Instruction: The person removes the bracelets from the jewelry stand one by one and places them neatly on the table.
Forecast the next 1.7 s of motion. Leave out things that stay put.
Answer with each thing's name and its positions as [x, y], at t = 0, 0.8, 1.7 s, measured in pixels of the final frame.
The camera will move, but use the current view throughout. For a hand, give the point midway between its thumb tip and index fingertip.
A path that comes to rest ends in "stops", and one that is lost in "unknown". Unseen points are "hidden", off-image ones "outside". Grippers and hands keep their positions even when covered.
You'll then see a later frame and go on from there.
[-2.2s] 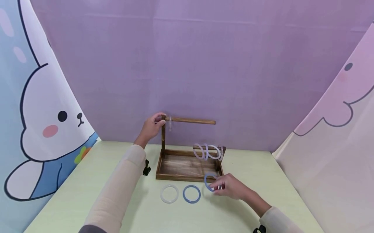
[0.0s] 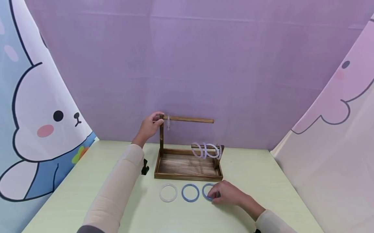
right hand: [209, 201] [209, 201] [207, 187]

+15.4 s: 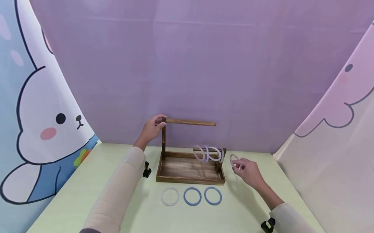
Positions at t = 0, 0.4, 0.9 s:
mottled gray-brown bangle: [235, 161] [234, 171] [232, 182]
right hand: [231, 166] [231, 177] [230, 188]

